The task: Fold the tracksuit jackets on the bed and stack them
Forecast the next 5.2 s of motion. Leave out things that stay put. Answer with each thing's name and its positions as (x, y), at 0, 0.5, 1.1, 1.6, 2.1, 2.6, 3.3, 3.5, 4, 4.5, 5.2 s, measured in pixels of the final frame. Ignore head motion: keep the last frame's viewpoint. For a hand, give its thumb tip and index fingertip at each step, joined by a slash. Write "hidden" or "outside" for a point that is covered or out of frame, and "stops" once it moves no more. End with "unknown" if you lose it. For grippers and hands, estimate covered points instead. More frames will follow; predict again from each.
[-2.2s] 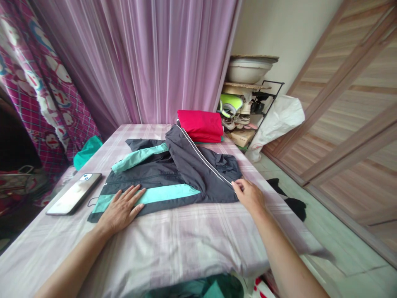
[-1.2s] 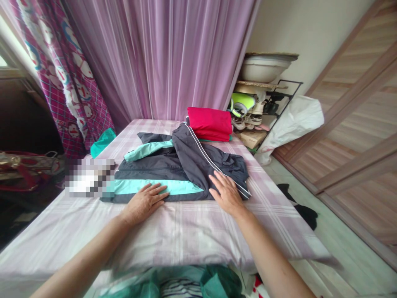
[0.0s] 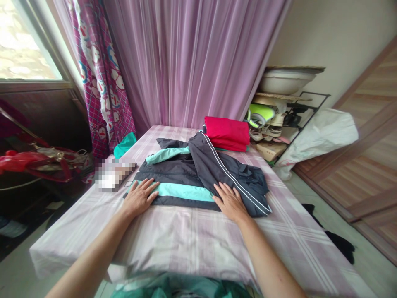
left hand: (158, 192)/(160, 182) (157, 191)/(158, 182) (157, 158)/(153, 146) (161, 135)/(157, 134) (168, 143)/(168, 140) (179, 146)/(177, 146) (198, 161)/(198, 162) (211, 156)/(218, 155) (195, 141)/(194, 146) (152, 154)/(158, 155) (139, 189)/(152, 181)
right hand: (215, 196)/(214, 185) (216, 195)/(214, 186) (217, 196)/(214, 188) (217, 199)/(214, 189) (217, 199)/(214, 188) (216, 198)/(214, 188) (240, 192)/(237, 184) (247, 198)/(244, 187) (251, 200)/(245, 197) (253, 203)/(244, 198) (252, 202)/(245, 202)

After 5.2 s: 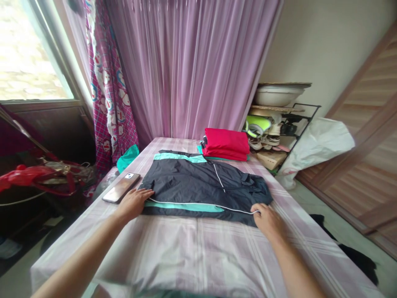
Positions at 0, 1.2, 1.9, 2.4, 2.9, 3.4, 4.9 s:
left hand: (143, 201)/(156, 193) (165, 189)/(165, 186) (174, 192)/(172, 183) stops
right hand: (258, 214)/(251, 213) (198, 186)/(194, 186) (233, 205)/(230, 195) (251, 201)/(246, 202) (253, 203)/(250, 201) (193, 195)/(193, 186) (231, 202)/(227, 196)

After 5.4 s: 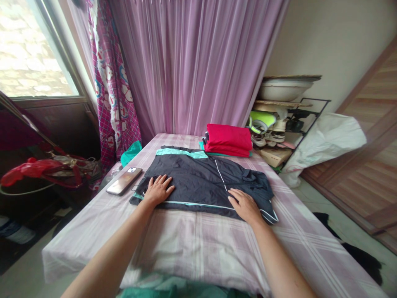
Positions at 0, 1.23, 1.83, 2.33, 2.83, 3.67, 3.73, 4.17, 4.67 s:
dark grey tracksuit jacket with mint panels: (202, 182) (194, 189) (197, 190) (199, 191) (198, 190) (199, 190) (199, 190) (198, 193) (197, 192)
left hand: (173, 186)/(172, 178) (163, 153)/(165, 150) (153, 163)/(156, 162) (156, 171)/(160, 170) (169, 170)/(170, 161) (177, 187)/(177, 190) (177, 189)/(175, 193) (166, 161)/(164, 159) (162, 161)/(159, 161)
right hand: (230, 197)/(226, 192) (219, 159)/(219, 160) (229, 166)/(227, 166) (219, 166)/(216, 162) (217, 175)/(210, 170) (243, 186)/(236, 186) (244, 188)/(237, 189) (237, 163)/(238, 161) (239, 165)/(243, 166)

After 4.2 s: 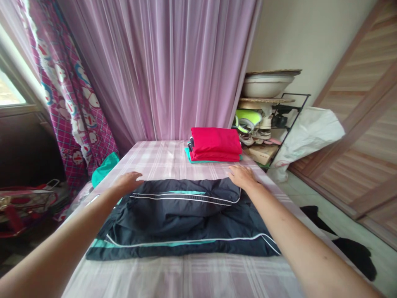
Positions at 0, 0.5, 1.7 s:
left hand: (144, 181)/(143, 177) (139, 181)/(137, 179) (140, 197)/(139, 197)
right hand: (228, 173)/(229, 170) (230, 174)/(234, 174) (230, 200)/(227, 198)

